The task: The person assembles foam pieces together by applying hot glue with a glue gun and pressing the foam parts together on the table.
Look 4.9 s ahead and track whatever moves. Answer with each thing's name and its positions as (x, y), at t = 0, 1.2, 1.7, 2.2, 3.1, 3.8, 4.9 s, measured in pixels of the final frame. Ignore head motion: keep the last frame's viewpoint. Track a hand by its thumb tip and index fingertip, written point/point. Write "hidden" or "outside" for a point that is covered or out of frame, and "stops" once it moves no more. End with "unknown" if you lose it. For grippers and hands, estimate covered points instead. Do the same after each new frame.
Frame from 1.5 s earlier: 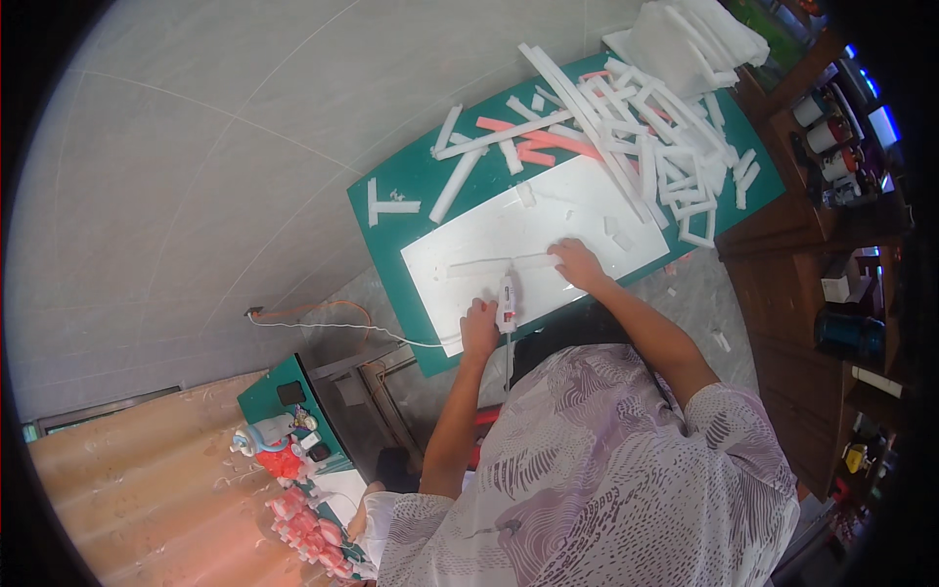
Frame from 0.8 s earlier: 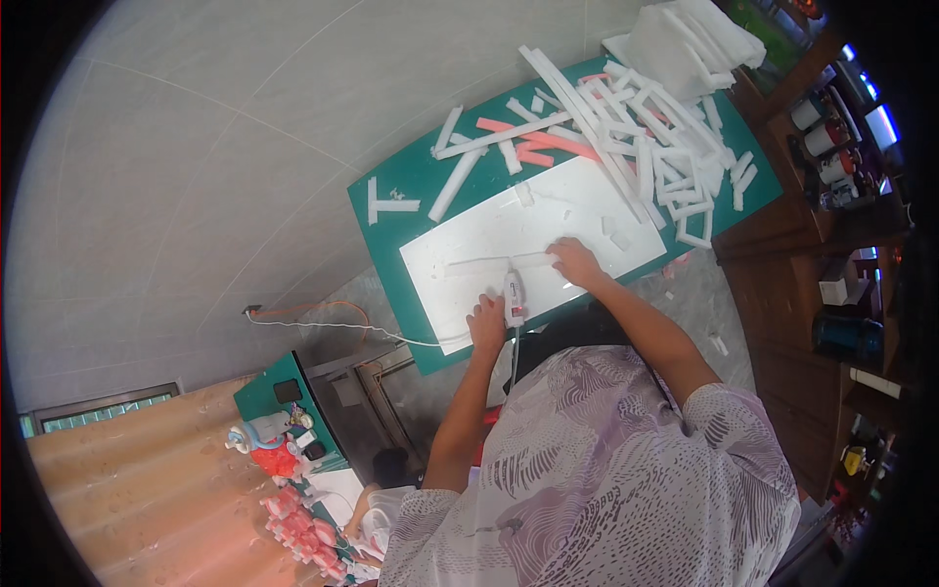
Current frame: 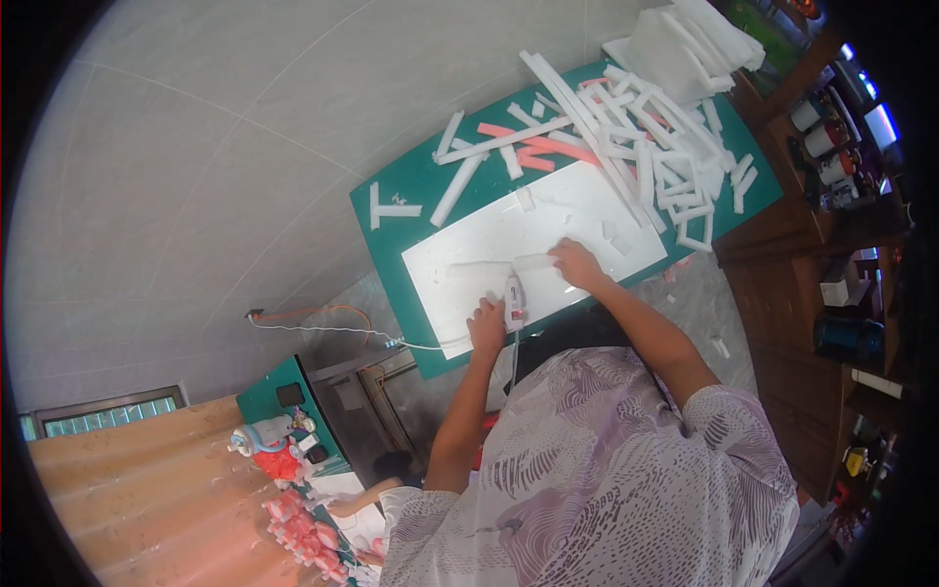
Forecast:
white hot glue gun: (514, 302) (504, 309) (508, 297) (514, 292) (516, 293) (493, 291) (488, 290)
white foam strip: (537, 263) (538, 256) (537, 254) (537, 253) (537, 254) (549, 249) (547, 295)
white foam strip: (477, 270) (477, 264) (476, 261) (476, 260) (478, 262) (457, 257) (457, 257)
left hand: (496, 319)/(498, 308) (496, 327)/(494, 315) (493, 314)/(496, 303) (497, 305)/(498, 298) (498, 304)/(500, 294) (476, 313)/(478, 297) (544, 295)/(534, 285)
right hand: (558, 267)/(552, 258) (559, 262)/(552, 245) (564, 257)/(553, 245) (563, 259)/(551, 244) (562, 258)/(552, 247) (567, 266)/(562, 251) (600, 241)/(603, 217)

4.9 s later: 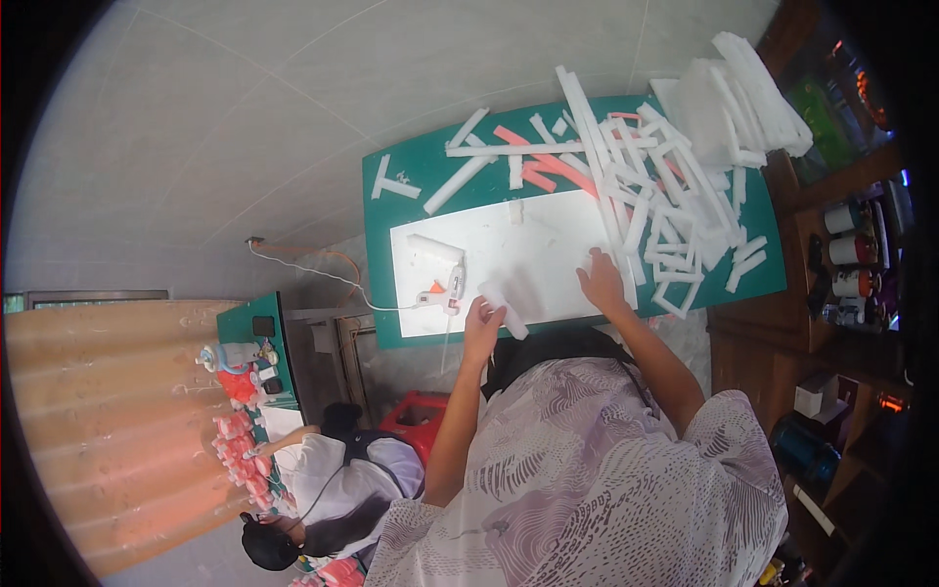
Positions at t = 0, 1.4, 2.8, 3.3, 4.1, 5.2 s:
white hot glue gun: (452, 288) (452, 288) (453, 288) (417, 308) (381, 316) (365, 306)
white foam strip: (503, 310) (558, 274) (519, 252) (517, 264) stops
white foam strip: (434, 248) (434, 248) (434, 248) (454, 268) (421, 244) (421, 251)
left hand: (502, 308)/(497, 296) (540, 289)/(534, 275) (442, 299)/(443, 287) (414, 310)/(424, 296) (402, 326)/(406, 309) (389, 316)/(395, 315)
right hand: (577, 272)/(588, 251) (586, 260)/(575, 248) (558, 278)/(550, 259) (464, 256)/(470, 256) (448, 264)/(436, 254) (439, 272)/(428, 261)

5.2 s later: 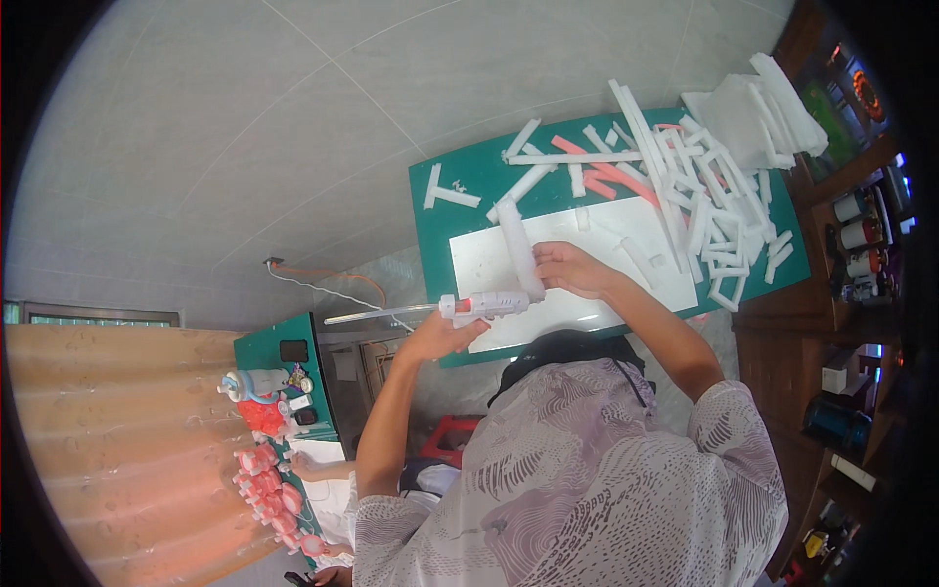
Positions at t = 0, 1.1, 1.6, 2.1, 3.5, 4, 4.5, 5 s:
white hot glue gun: (487, 305) (475, 299) (482, 303) (488, 308) (468, 280) (479, 299) (491, 304) (506, 301)
white foam strip: (521, 251) (520, 251) (524, 256) (518, 268) (552, 262) (548, 260) (575, 257) (588, 262)
left hand: (485, 323)/(487, 322) (473, 312)/(482, 325) (479, 311)/(489, 334) (482, 314)/(493, 339) (468, 299)/(482, 303) (490, 316)/(497, 311) (499, 321)/(502, 313) (510, 320)/(500, 306)
right hand: (536, 273)/(520, 263) (532, 276)/(519, 266) (538, 281)/(525, 269) (543, 292)/(529, 275) (572, 292)/(562, 268) (558, 288)/(539, 277) (553, 282)/(543, 265) (560, 278)/(554, 259)

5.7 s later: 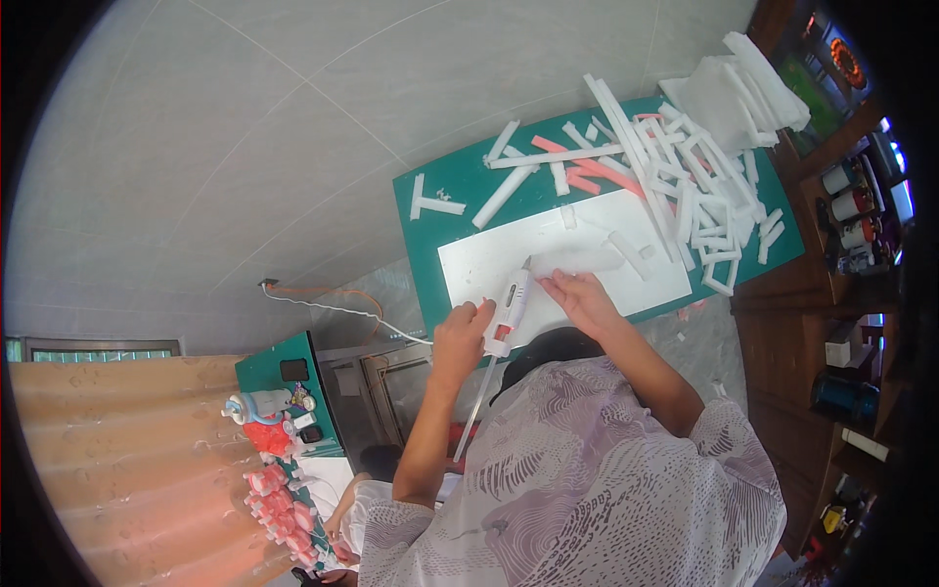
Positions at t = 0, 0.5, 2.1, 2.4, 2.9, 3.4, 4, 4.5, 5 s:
white hot glue gun: (508, 311) (512, 311) (513, 307) (516, 310) (506, 312) (506, 318) (509, 323) (513, 331) (483, 312)
white foam strip: (577, 261) (580, 265) (577, 258) (582, 255) (573, 260) (572, 257) (571, 263) (575, 263) (599, 253)
left hand: (487, 327)/(490, 306) (476, 321)/(488, 307) (485, 325)/(499, 301) (484, 326)/(502, 302) (471, 336)/(491, 305) (470, 341)/(494, 310) (477, 348)/(498, 315) (480, 355)/(502, 322) (483, 333)/(480, 311)
right hand: (557, 275)/(547, 267) (559, 276)/(555, 266) (555, 268)/(560, 264) (562, 261)/(567, 259) (559, 279)/(557, 276) (553, 282)/(550, 267) (557, 279)/(552, 275) (561, 270)/(555, 271) (585, 266)/(579, 255)

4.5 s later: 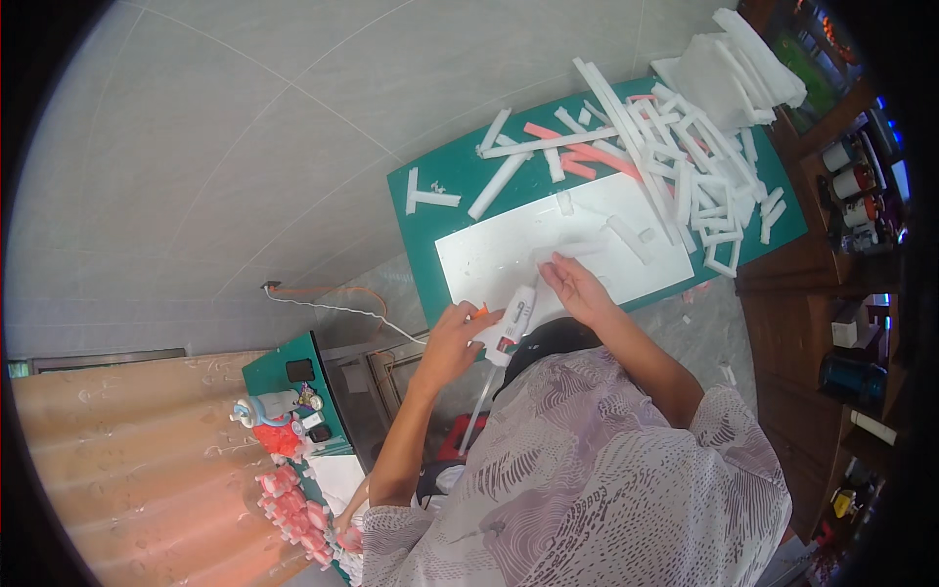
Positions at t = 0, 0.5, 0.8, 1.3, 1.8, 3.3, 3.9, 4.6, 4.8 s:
white hot glue gun: (512, 321) (482, 303) (477, 289) (494, 286) (494, 285) (503, 275) stops
white foam strip: (572, 249) (595, 238) (599, 246) (614, 251) (636, 256) hidden hidden (555, 215) (565, 214)
left hand: (479, 348)/(500, 314) (481, 325)/(478, 304) (483, 317)/(476, 303) (482, 313)/(481, 294) (483, 313)/(480, 293) (510, 243)/(515, 227) (500, 247)/(510, 235) (539, 242)/(534, 222) (558, 244)/(552, 221)
right hand: (558, 258)/(552, 259) (581, 253)/(576, 242) (581, 263)/(579, 240) (599, 267)/(597, 246) (627, 261)/(616, 252) (619, 274)/(611, 250) (618, 276)/(609, 257) (625, 272)/(619, 255) (634, 262)/(626, 250)

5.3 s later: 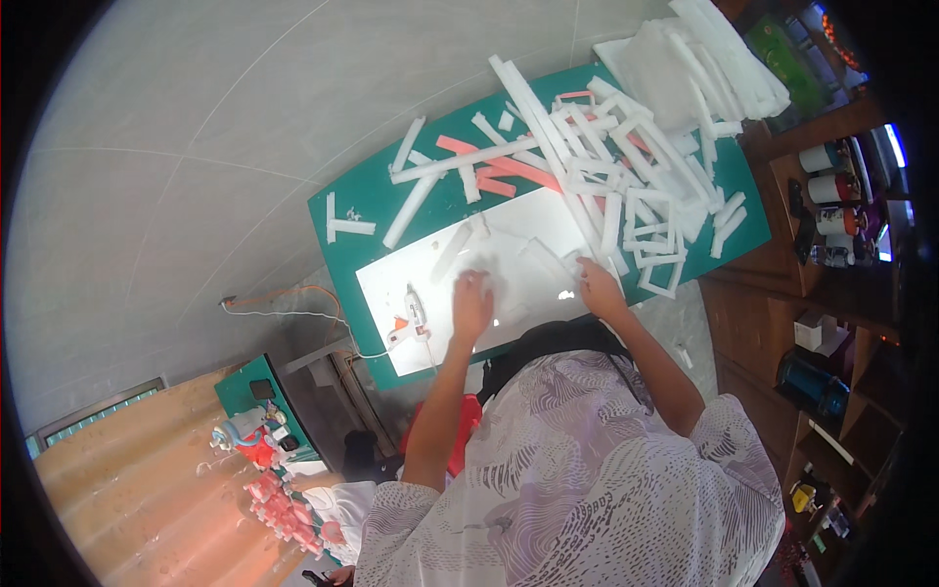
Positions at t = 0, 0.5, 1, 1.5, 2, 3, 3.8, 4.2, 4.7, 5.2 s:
white hot glue gun: (414, 313) (414, 313) (414, 313) (414, 313) (414, 312) (384, 343) (385, 337) (381, 342) (383, 326) (399, 316)
white foam strip: (553, 261) (549, 259) (556, 255) (548, 257) (537, 265) (457, 304) hidden hidden (470, 301) (495, 300)
left hand: (490, 295)/(487, 273) (516, 306)/(504, 288) (508, 308)/(493, 289) (457, 326)/(444, 310) (409, 328)/(407, 314) (402, 354)/(404, 333) (399, 350)/(401, 338) (397, 352)/(400, 345) (390, 336)/(387, 325) (397, 334)/(393, 317)
right hand: (587, 282)/(581, 263) (564, 275)/(562, 258) (576, 276)/(581, 256) (564, 284)/(562, 257) (559, 291)/(557, 268) (483, 324)/(472, 299) unknown

